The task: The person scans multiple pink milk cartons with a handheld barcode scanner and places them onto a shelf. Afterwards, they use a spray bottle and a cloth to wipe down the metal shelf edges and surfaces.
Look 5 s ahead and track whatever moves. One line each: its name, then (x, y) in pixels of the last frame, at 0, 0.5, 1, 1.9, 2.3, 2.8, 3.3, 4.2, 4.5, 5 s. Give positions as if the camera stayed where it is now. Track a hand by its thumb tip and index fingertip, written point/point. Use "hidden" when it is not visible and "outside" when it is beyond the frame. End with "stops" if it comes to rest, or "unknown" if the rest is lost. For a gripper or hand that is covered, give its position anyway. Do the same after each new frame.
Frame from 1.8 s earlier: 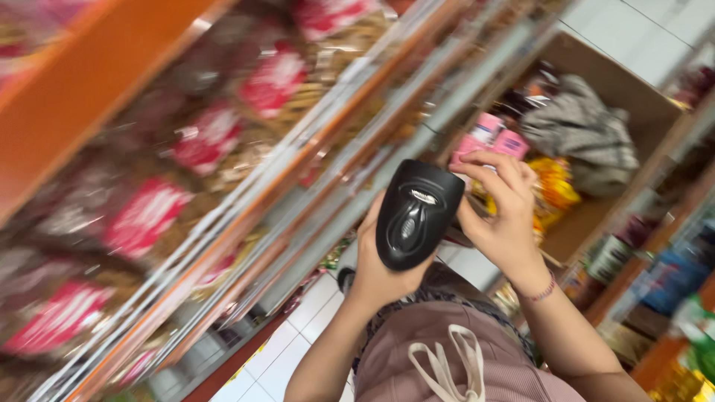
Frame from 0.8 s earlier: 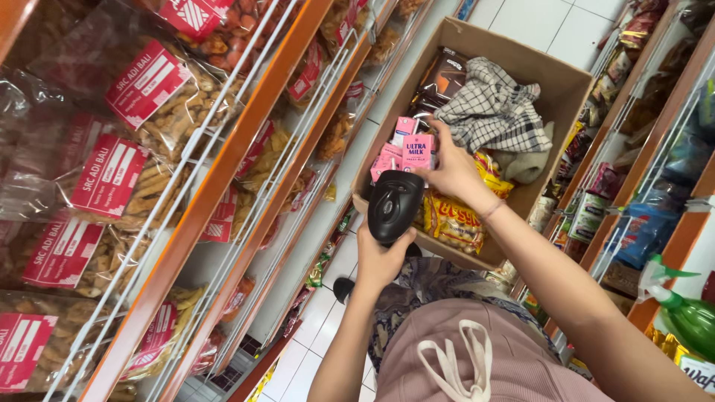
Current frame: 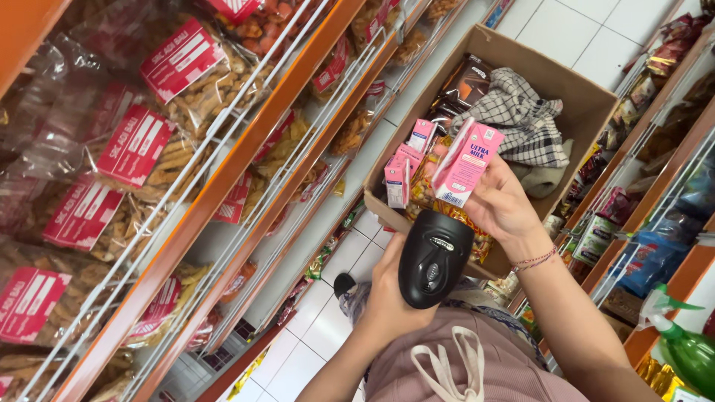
black barcode scanner: (433, 258) (390, 286) (233, 376) outside outside outside outside outside outside outside
pink Ultra Milk carton: (467, 163) (411, 189) (268, 283) outside outside outside outside outside outside outside
left hand: (440, 282)/(438, 256) (395, 319)/(389, 281) (264, 398)/(244, 367) outside outside outside outside outside outside outside
right hand: (476, 184)/(459, 138) (430, 208)/(415, 150) (314, 279)/(297, 222) outside outside outside outside outside outside outside

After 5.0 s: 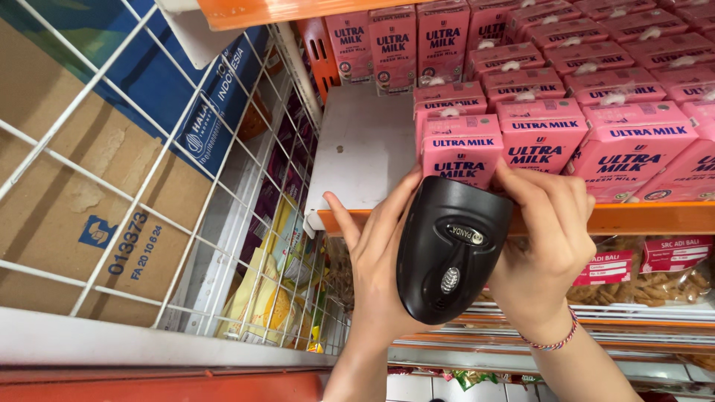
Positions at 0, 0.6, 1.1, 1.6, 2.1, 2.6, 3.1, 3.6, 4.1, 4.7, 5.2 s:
black barcode scanner: (451, 248) (459, 257) (464, 255) (471, 266) (581, 381) outside outside outside outside outside outside
left hand: (474, 273)/(424, 190) (472, 279)/(440, 196) (472, 268)/(432, 186) (476, 282)/(448, 208) (582, 356)/(578, 322) outside outside outside outside outside outside
right hand: (488, 202)/(504, 163) (545, 171)/(566, 138) (557, 160)/(546, 113) (541, 184)/(540, 142) (650, 323)/(694, 308) outside outside outside outside outside outside

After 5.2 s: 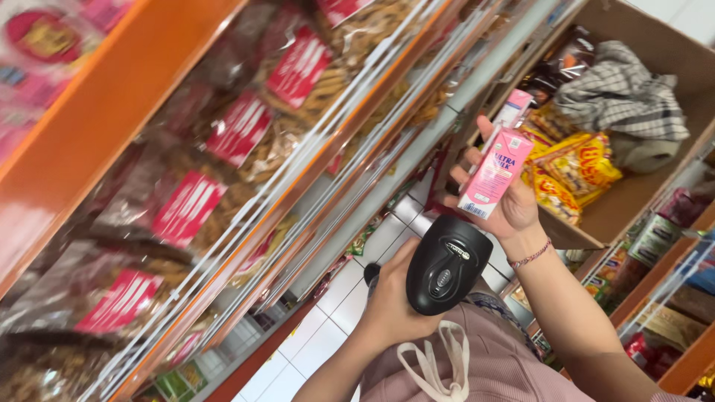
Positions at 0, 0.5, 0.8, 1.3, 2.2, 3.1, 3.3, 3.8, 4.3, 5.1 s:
black barcode scanner: (447, 265) (269, 376) outside outside outside outside outside outside outside outside
pink Ultra Milk carton: (495, 173) (334, 244) (146, 341) outside outside outside outside outside outside outside
left hand: (447, 295)/(447, 258) outside/(264, 346) outside outside outside outside outside outside outside outside
right hand: (517, 172)/(482, 120) (352, 260)/(324, 188) (185, 356)/(166, 241) outside outside outside outside outside outside outside

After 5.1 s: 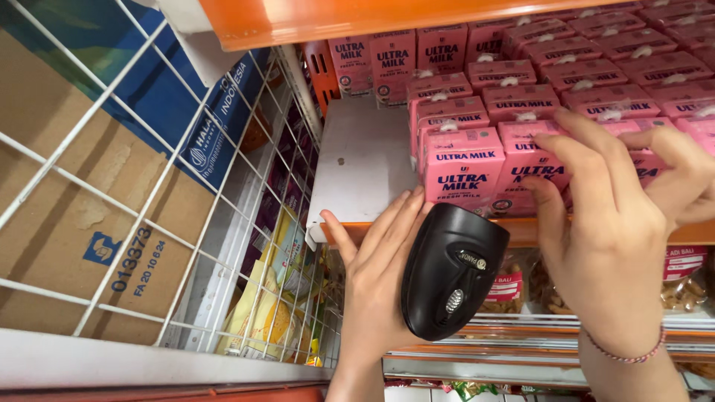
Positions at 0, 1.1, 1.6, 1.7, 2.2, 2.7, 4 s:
black barcode scanner: (450, 270) (466, 309) outside outside outside outside outside
left hand: (464, 297)/(424, 207) (454, 286)/(439, 236) outside/(691, 382) outside outside outside outside
right hand: (547, 175)/(549, 145) (559, 247)/(562, 236) outside outside outside outside outside

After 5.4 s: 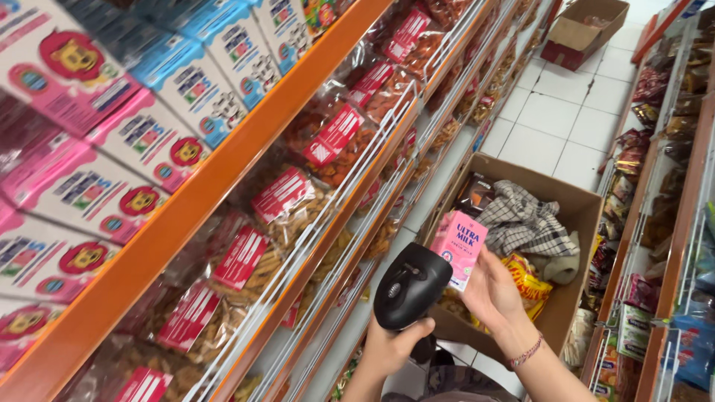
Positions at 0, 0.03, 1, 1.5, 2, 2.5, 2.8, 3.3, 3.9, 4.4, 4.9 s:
black barcode scanner: (410, 286) (410, 288) outside outside outside outside outside outside outside outside (358, 370)
pink Ultra Milk carton: (460, 249) (458, 250) (307, 369) outside outside outside outside outside outside outside hidden
left hand: (432, 325)/(425, 291) (432, 328)/(424, 293) outside outside outside outside outside outside outside outside (381, 401)/(367, 363)
right hand: (481, 244)/(452, 225) (482, 246)/(449, 227) (319, 387)/(315, 276) outside outside outside outside outside outside outside (409, 332)/(406, 315)

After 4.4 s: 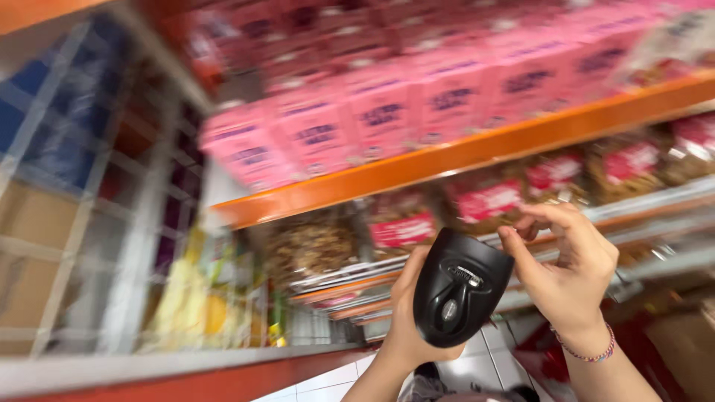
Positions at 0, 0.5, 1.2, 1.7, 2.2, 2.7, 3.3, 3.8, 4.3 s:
black barcode scanner: (459, 287) outside outside outside outside outside (693, 299) (695, 299) (700, 300)
pink Ultra Milk carton: hidden hidden hidden (701, 337) (701, 337) (701, 337) hidden hidden outside
left hand: (469, 313)/(465, 276) outside outside outside outside outside outside/(708, 327) outside/(708, 323) outside/(713, 324)
right hand: (505, 226)/(525, 204) outside outside outside outside outside (669, 348)/(656, 325) (665, 349)/(654, 326) outside

